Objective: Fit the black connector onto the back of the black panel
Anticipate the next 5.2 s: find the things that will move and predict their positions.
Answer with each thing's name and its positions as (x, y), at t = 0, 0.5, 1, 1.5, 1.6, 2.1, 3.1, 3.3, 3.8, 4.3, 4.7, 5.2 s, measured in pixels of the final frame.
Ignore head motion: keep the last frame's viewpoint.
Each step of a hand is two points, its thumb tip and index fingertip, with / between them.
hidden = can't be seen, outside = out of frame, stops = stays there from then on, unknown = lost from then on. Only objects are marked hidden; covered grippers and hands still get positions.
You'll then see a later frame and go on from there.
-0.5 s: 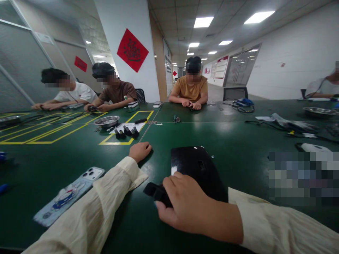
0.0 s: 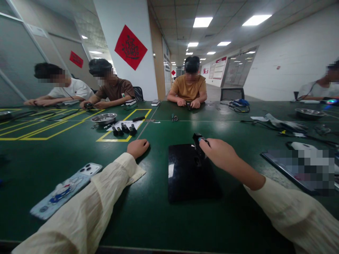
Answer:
black connector bracket: (199, 147) (197, 151) (197, 153) (196, 153) (198, 153) (196, 149) (196, 149) (196, 149) (199, 151) (201, 152) (203, 155) (206, 158)
glossy black panel: (192, 172) (192, 172) (192, 172) (192, 172) (192, 172) (192, 172) (192, 172) (192, 172) (190, 175) (188, 160) (191, 159) (191, 158)
left hand: (149, 143)/(146, 148) (150, 143)/(145, 148) (149, 143)/(146, 148) (149, 143)/(146, 148) (149, 143)/(146, 148) (149, 143)/(146, 148) (179, 156)/(179, 174) (179, 155)/(178, 166) (168, 147)/(168, 150) (167, 143)/(165, 153) (181, 153)/(177, 162) (181, 155)/(176, 162)
right hand: (200, 141)/(206, 154) (197, 144)/(204, 162) (194, 148)/(202, 164) (190, 150)/(203, 167) (193, 146)/(205, 165) (206, 150)/(212, 156) (182, 161)/(187, 165) (182, 160)/(190, 159) (186, 151)/(193, 140) (208, 143)/(202, 142) (202, 152)/(199, 149) (204, 153)/(199, 151)

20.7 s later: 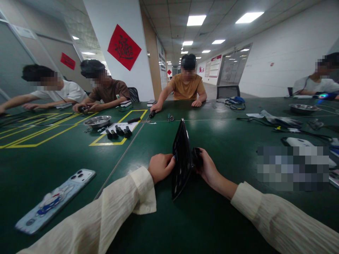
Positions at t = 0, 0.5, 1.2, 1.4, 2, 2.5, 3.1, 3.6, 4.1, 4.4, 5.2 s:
left hand: (176, 157)/(171, 166) (174, 156)/(170, 166) (175, 155)/(171, 167) (176, 155)/(173, 163) (176, 156)/(172, 163) (176, 157)/(173, 165) (175, 157)/(174, 158) (175, 157)/(173, 162) stops

